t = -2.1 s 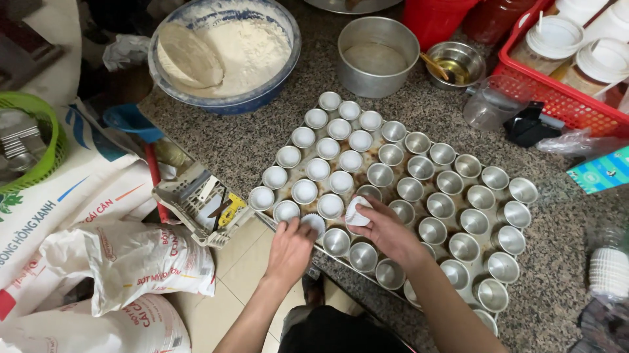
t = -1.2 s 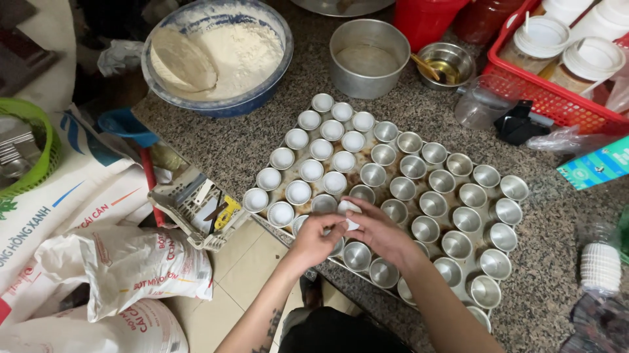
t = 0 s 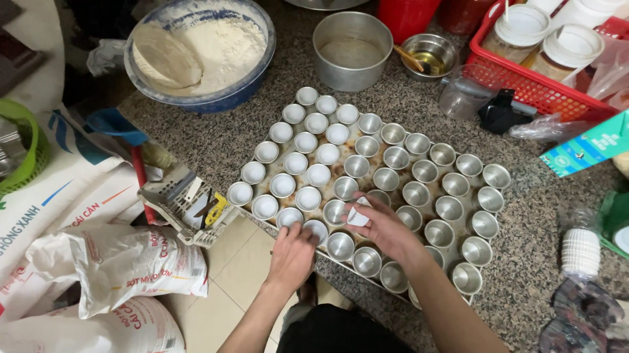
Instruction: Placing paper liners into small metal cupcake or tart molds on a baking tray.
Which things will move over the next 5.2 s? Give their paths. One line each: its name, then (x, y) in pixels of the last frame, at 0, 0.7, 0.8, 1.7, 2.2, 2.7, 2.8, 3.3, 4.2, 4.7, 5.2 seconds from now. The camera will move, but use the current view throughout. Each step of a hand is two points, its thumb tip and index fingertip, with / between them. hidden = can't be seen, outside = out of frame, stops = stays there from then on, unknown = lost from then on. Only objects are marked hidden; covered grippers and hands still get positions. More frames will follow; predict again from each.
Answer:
white paper liner: hidden hidden hidden (330, 186) (339, 211) (341, 211) (345, 211) hidden hidden (342, 212) (342, 212)
white paper liner: hidden hidden hidden hidden hidden hidden hidden hidden hidden (363, 192) (347, 187)
thin bunch of white paper liners: (359, 213) (362, 216) (362, 213) (361, 186) (378, 194) (373, 195) (371, 193) (365, 192) (365, 192) (378, 193) (388, 192)
left hand: (323, 240)/(329, 236) (349, 234)/(351, 222) (364, 232)/(361, 219) (333, 204)/(334, 204) (335, 223)/(337, 223) (339, 218)/(341, 219) (343, 216)/(350, 211) (365, 204)/(366, 202) (365, 204)/(362, 204) (360, 198)/(362, 197) (342, 203)/(348, 200)
right hand: (356, 202)/(352, 195) (367, 200)/(357, 199) (367, 197)/(356, 198) (369, 181)/(367, 176) (387, 190)/(383, 184) (381, 189)/(379, 184) (379, 189)/(376, 183) (372, 194)/(369, 182) (371, 187)/(366, 178) (377, 189)/(378, 178) (391, 185)/(390, 181)

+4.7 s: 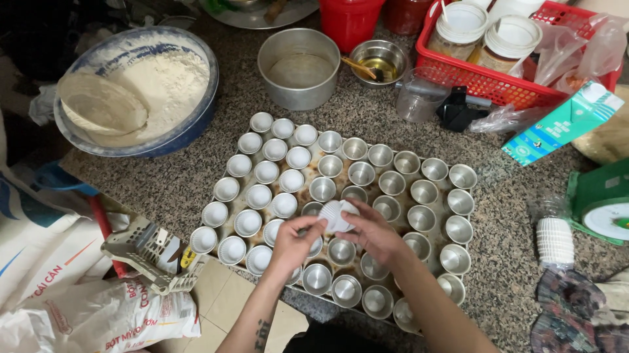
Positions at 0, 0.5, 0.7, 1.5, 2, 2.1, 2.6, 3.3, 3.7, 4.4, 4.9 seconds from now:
white paper liner: (329, 217) (314, 212) (313, 212) hidden hidden hidden hidden hidden (313, 216) stops
thin bunch of white paper liners: (344, 216) (356, 211) (357, 211) (346, 207) (365, 203) (367, 203) (365, 201) (335, 175) (328, 164) stops
left hand: (326, 226)/(327, 225) (311, 230)/(316, 225) (312, 226)/(316, 224) (342, 224)/(343, 211) (323, 203)/(324, 201) (323, 203)/(323, 200) (321, 196)/(325, 200) (339, 197)/(340, 197) (328, 180)/(331, 176) (327, 171)/(331, 176) (320, 178)/(329, 171)
right hand: (341, 213)/(342, 199) (357, 205)/(357, 198) (358, 203)/(358, 199) (343, 204)/(344, 192) (366, 193)/(365, 191) (368, 192)/(367, 190) (370, 188)/(365, 189) (381, 170)/(358, 177) (385, 167)/(364, 174) (384, 173)/(367, 178) (432, 186)/(424, 184)

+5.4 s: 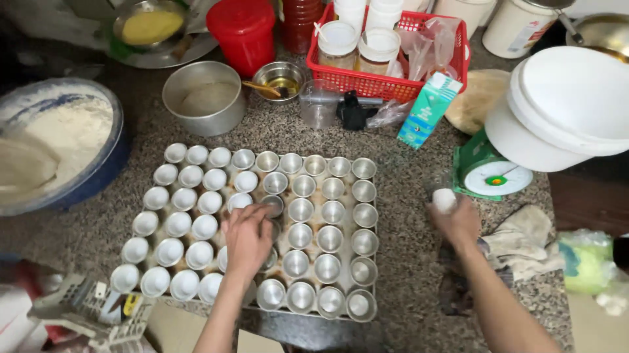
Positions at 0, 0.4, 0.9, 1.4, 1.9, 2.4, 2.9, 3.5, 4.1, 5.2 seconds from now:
tall stack of white paper liners: (444, 201) (424, 197) (383, 236) (397, 270) (383, 262) (430, 222) (462, 216) (442, 221) stops
clear plastic wrapper: (438, 184) (410, 164) (350, 219) (360, 252) (356, 219) (357, 200) (415, 175) stops
short stack of white paper liners: hidden hidden hidden hidden hidden hidden hidden hidden (404, 198) (334, 228)
left hand: (267, 221)/(276, 212) (309, 246)/(319, 233) (369, 245)/(366, 238) (386, 263)/(388, 249) (363, 211)/(361, 205) (382, 212)/(351, 190) (459, 228)/(457, 188) (440, 234)/(427, 200) (415, 212)/(394, 183) (343, 249)/(343, 246)
right hand: (431, 207)/(460, 197) (417, 199)/(422, 185) (368, 260)/(366, 217) (378, 275)/(369, 246) (372, 287)/(380, 225) (404, 232)/(427, 193) (436, 221)/(463, 184) (426, 233)/(434, 197) (422, 231)/(428, 193) (346, 219)/(331, 206)

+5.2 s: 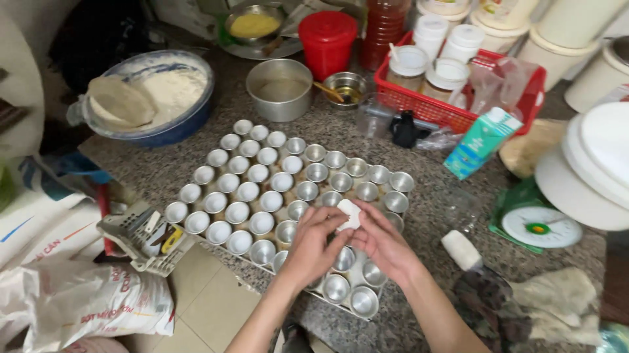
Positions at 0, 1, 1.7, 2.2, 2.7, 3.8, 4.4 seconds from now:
short stack of white paper liners: (348, 215) (279, 172) (282, 175) (313, 171) (327, 166) (313, 162) (322, 168)
white paper liner: hidden hidden hidden (278, 146) (296, 146) stops
left hand: (350, 233)/(351, 231) (275, 181)/(274, 183) (284, 189)/(283, 185) (280, 158)/(283, 159) (291, 154)/(296, 156) (312, 171)/(313, 170) (303, 167)/(307, 165)
right hand: (362, 211)/(352, 199) (285, 173)/(286, 163) (286, 177)/(289, 166) (319, 169)/(322, 167) (335, 167)/(336, 161) (319, 166)/(322, 159) (328, 168)/(331, 161)

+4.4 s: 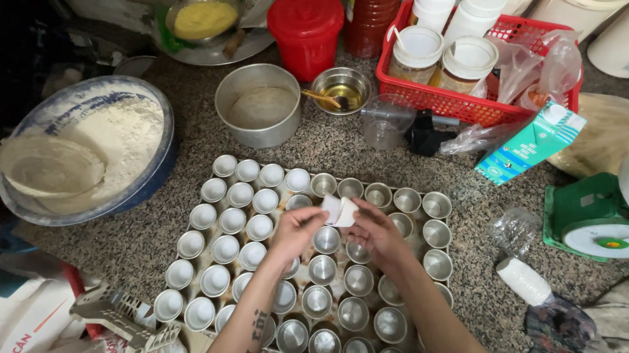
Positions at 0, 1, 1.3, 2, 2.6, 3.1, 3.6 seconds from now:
short stack of white paper liners: (346, 213) (366, 205) (355, 208) (357, 216) (373, 214) (359, 219) (345, 227)
white paper liner: (331, 208) (324, 181) stops
left hand: (322, 218)/(327, 213) (325, 192)/(333, 191) (352, 220)/(358, 219) (340, 221)/(343, 218) (330, 220)/(334, 220) (350, 227)/(354, 218) (347, 244)/(348, 242)
right hand: (355, 213)/(354, 199) (377, 206)/(375, 196) (363, 210)/(362, 198) (367, 216)/(366, 203) (384, 214)/(382, 206) (369, 220)/(367, 207) (354, 227)/(351, 214)

